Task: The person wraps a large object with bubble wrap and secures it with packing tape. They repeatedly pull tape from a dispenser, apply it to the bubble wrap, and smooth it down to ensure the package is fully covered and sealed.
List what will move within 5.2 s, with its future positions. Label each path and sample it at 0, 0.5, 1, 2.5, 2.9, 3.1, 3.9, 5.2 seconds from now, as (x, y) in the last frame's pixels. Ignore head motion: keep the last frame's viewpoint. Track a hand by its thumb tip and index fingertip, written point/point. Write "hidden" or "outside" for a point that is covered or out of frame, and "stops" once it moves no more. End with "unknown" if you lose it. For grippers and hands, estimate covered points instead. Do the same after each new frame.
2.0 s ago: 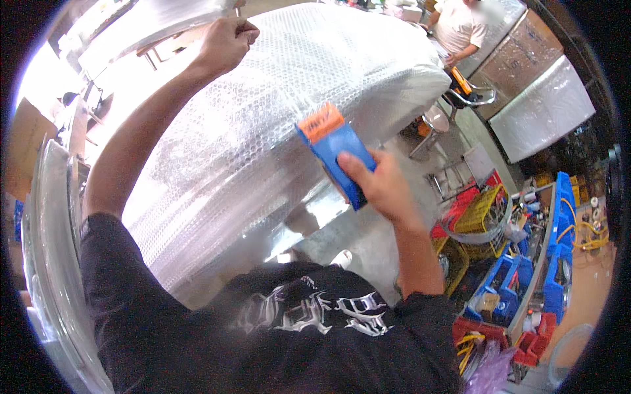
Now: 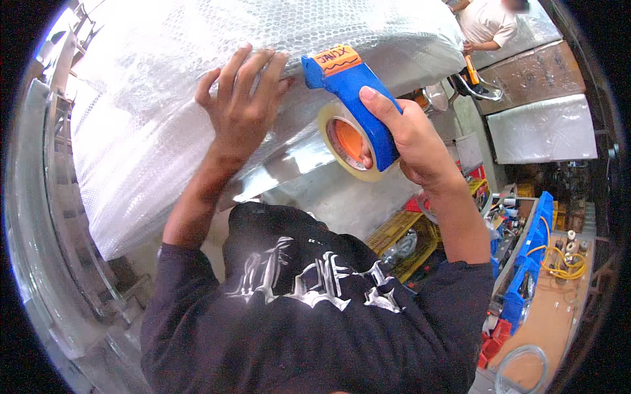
blue and orange tape dispenser: (353, 110) (361, 93) (354, 103) (374, 153) (435, 95) (435, 67) (438, 63) (419, 88)
left hand: (283, 84)/(282, 63) (281, 41)/(282, 30) (279, 36)/(276, 17) (345, 138)/(348, 102) (453, 59)/(438, 64) (442, 26)/(429, 31) (386, 2)/outside (406, 48)/(412, 48)
right hand: (364, 90)/(358, 128) (380, 66)/(362, 109) (371, 94)/(358, 131) (380, 166)/(377, 155) (441, 109)/(440, 98) (443, 79)/(438, 70) (451, 59)/(441, 82) (435, 98)/(424, 101)

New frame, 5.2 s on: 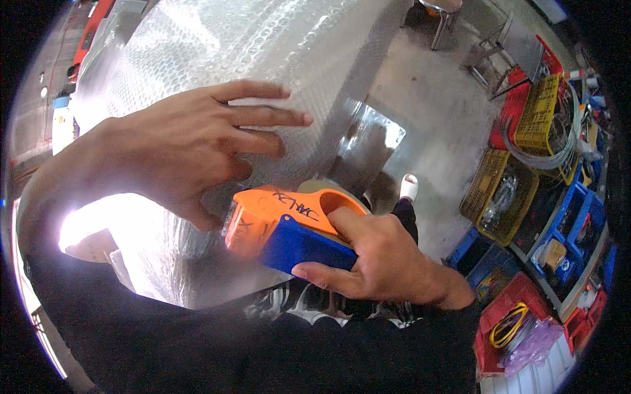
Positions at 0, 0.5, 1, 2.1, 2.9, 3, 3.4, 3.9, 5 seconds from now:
blue and orange tape dispenser: (296, 229) (310, 232) (303, 189) (390, 233) (134, 304) (117, 249) (127, 268) (127, 268) hidden
large bubble wrap sheet: (237, 89) (237, 89) (237, 89) (237, 89) (237, 89) (237, 89) (223, 195) (229, 183) (243, 198)
left hand: (217, 218)/(233, 172) (207, 205)/(229, 173) (207, 206)/(230, 183) (315, 199)/(303, 168) (231, 331)/(208, 322) (221, 333)/(206, 317) (135, 276)/(146, 258) (145, 301)/(150, 299) (185, 321)/(198, 319)
right hand: (301, 275)/(327, 223) (318, 269)/(334, 212) (314, 202)/(323, 181) (387, 236)/(398, 236) (154, 317)/(140, 295) (130, 264)/(111, 241) (161, 309)/(169, 301) (162, 328)/(162, 307) (217, 343)/(228, 335)

